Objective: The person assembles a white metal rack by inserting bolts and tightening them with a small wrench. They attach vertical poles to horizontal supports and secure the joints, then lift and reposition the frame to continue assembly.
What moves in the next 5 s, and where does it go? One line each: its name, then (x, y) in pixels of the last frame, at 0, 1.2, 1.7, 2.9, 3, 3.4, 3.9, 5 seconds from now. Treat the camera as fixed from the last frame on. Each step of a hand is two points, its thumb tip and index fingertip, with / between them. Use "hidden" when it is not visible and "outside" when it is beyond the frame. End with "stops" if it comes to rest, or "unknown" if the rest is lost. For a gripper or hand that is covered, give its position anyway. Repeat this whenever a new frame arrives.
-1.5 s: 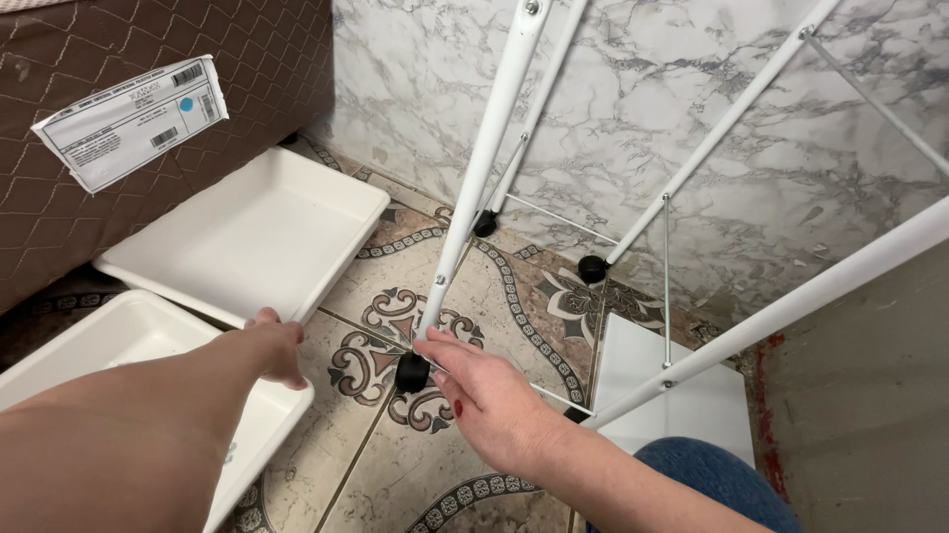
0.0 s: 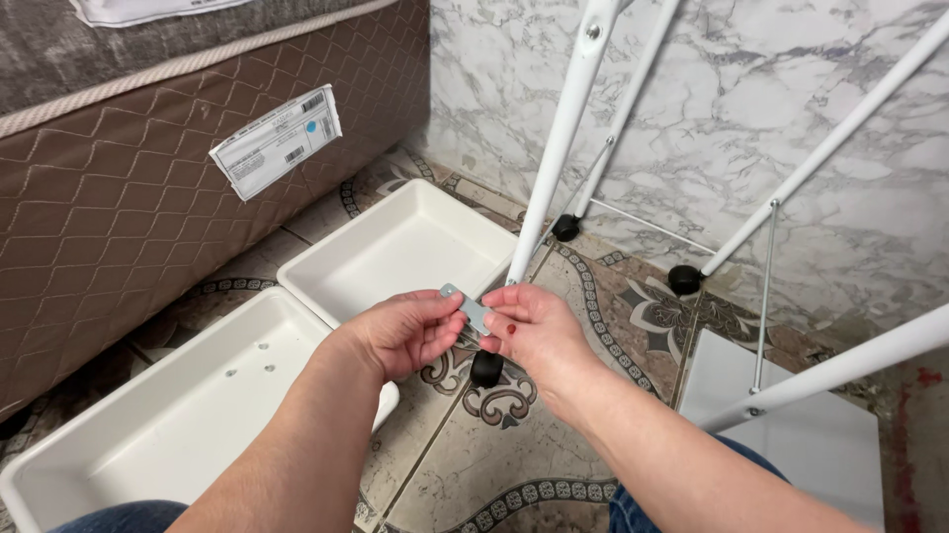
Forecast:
small flat metal wrench: (470, 309) (282, 425) (246, 469) hidden hidden (223, 454) stops
left hand: (457, 299)/(456, 303) (260, 446)/(267, 427) (251, 449)/(263, 440) unknown
right hand: (490, 316)/(484, 305) (399, 343)/(396, 330) (358, 363)/(359, 351) unknown

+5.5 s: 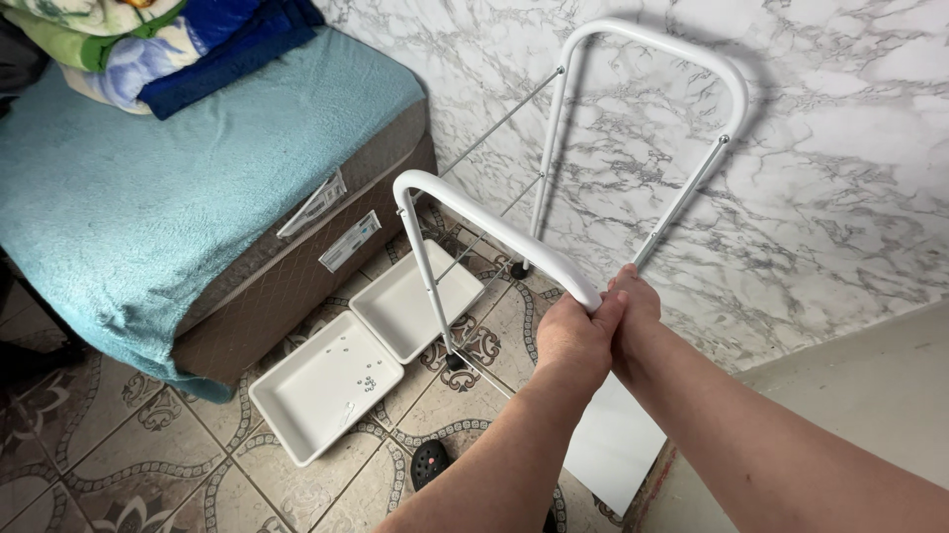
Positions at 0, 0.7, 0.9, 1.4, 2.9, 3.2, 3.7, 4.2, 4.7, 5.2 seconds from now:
white metal rack frame on wheels: (556, 244) (554, 247) (550, 246) (556, 255) (548, 244) (550, 241) (578, 240) (566, 218) (560, 208) (559, 204)
left hand: (623, 293)/(609, 299) (625, 301)/(600, 307) (628, 303)/(602, 308) (547, 245)/(580, 306) (503, 234)/(549, 257) (401, 202)/(417, 224) (422, 204)/(438, 222) (403, 217)/(437, 238) (407, 215)/(441, 237) (416, 209)/(447, 236)
right hand: (633, 266)/(607, 283) (628, 264)/(603, 285) (632, 267)/(604, 285) (640, 277)/(610, 292) (651, 251)/(639, 267) (583, 142)/(581, 155) (470, 177)/(470, 190) (483, 172)/(453, 195) (483, 161)/(451, 188) (487, 154)/(455, 179)

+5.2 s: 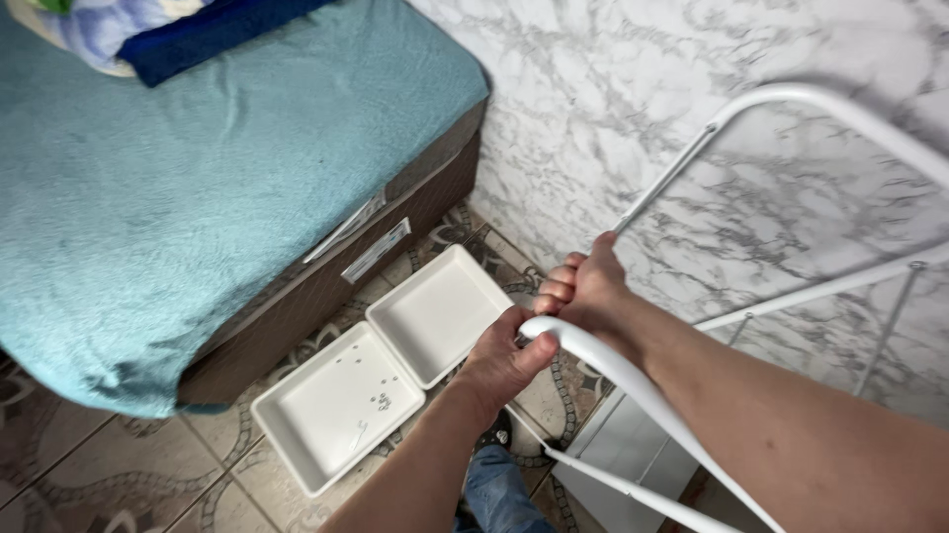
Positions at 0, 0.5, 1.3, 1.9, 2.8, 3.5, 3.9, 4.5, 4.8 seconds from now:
white metal rack frame on wheels: (704, 326) (700, 318) (715, 325) (688, 339) (665, 322) (672, 302) (669, 342) stops
left hand: (558, 337)/(544, 325) (543, 334)/(528, 323) (547, 302)/(546, 326) (560, 338)/(552, 344) (557, 335)/(557, 356) (426, 370)/(424, 385) (404, 389)/(398, 388) (414, 406)/(410, 372) (421, 432)/(429, 386)
right hand: (618, 241)/(581, 273) (581, 257)/(561, 260) (630, 226)/(595, 259) (626, 247)/(596, 281) (615, 431)/(651, 432) (477, 402)/(491, 342) (393, 409)/(403, 371) (432, 407)/(433, 377) (428, 409)/(430, 384)

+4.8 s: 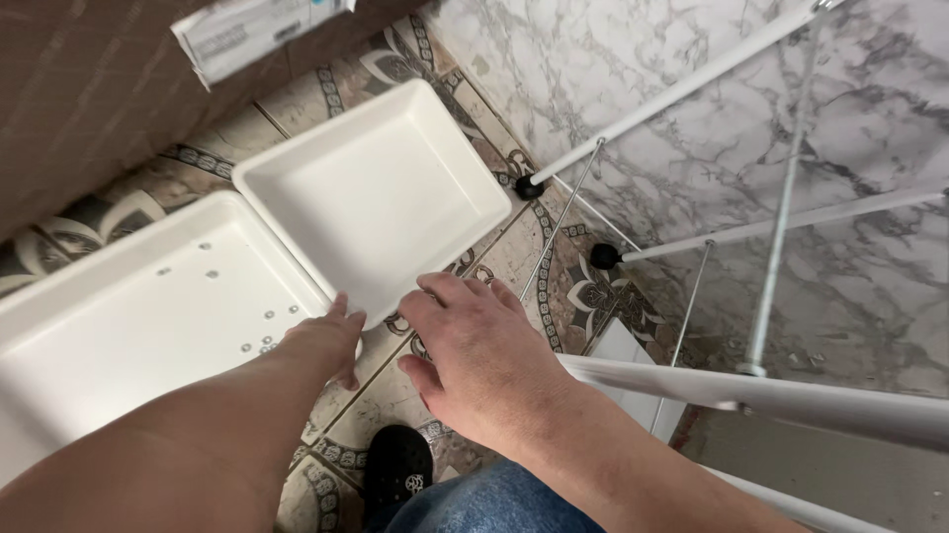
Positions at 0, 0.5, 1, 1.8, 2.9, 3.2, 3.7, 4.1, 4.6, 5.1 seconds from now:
white metal rack frame on wheels: (741, 281) (741, 281) (741, 281) (741, 281) (791, 274) (768, 233) (754, 276) (744, 284) (772, 266) (745, 209)
empty white plastic tray: (371, 200) (351, 201) (279, 200) (281, 184) stops
left hand: (349, 392)/(364, 313) (341, 356)/(329, 329) (305, 362)/(264, 336) (321, 310)/(300, 272) unknown
right hand: (409, 368)/(410, 312) (406, 357)/(415, 311) (408, 349)/(415, 304) (377, 351)/(398, 287) outside outside outside outside outside outside

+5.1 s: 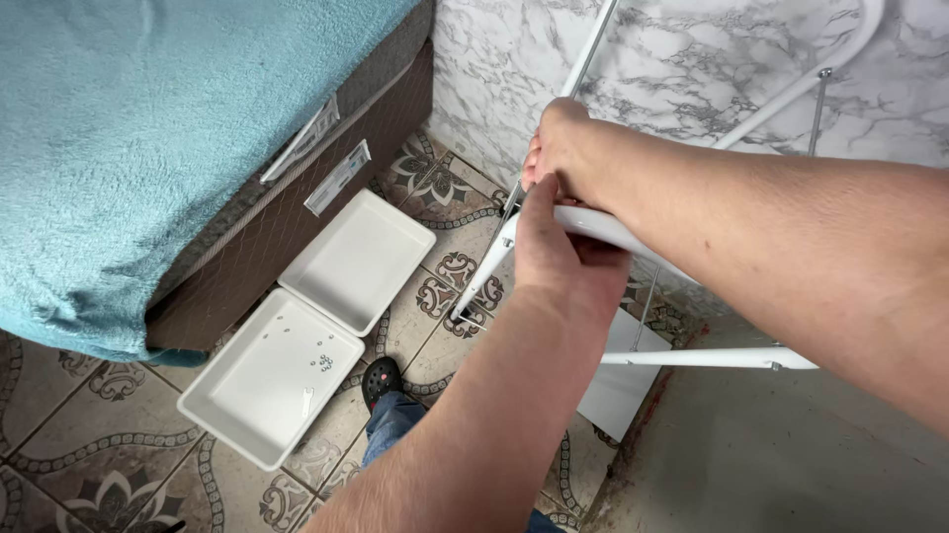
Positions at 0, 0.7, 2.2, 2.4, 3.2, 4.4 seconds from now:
white metal rack frame on wheels: (638, 200) (615, 209) (610, 203) (600, 197) (627, 180) (653, 181)
left hand: (541, 183)/(571, 178) (522, 146)/(531, 169) (708, 209)/(720, 270) (705, 216)/(709, 269) (622, 178)/(583, 211) (599, 78)/(514, 61)
right hand: (553, 118)/(542, 127) (549, 80)/(529, 97) (756, 243)/(732, 268) (745, 227)/(718, 254) (868, 165)/(893, 136) (833, 276)/(837, 283)

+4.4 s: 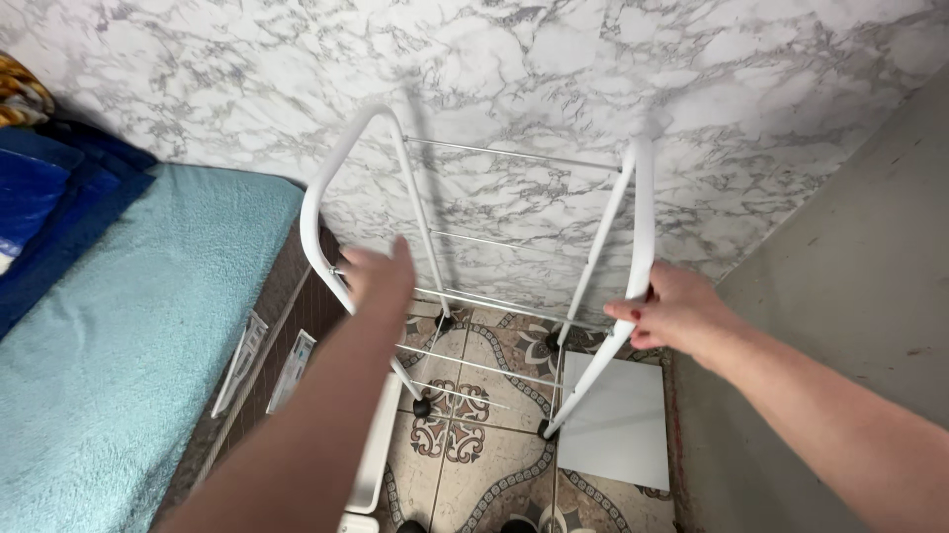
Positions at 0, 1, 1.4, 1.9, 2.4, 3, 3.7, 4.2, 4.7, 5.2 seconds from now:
white metal rack frame on wheels: (489, 281) (496, 295) (498, 303) (476, 306) (460, 324) (457, 334) (430, 346) (451, 371) (466, 363) (462, 360)
left hand: (400, 245)/(342, 258) (545, 369)/(546, 360) (540, 365)/(532, 360) (518, 388)/(513, 391) (502, 392)/(522, 377) (500, 387)/(519, 388) (500, 389)/(510, 385) (479, 398)/(493, 396) (458, 420)/(479, 432) (454, 408)/(469, 428)
right hand: (609, 309)/(624, 306) (550, 354)/(566, 355) (546, 358)/(557, 358) (478, 307)/(478, 300) (432, 311)/(451, 333) (429, 337)/(451, 353) (406, 325)/(429, 345) (406, 320)/(428, 354) (398, 320)/(419, 357) (391, 313)/(412, 347)

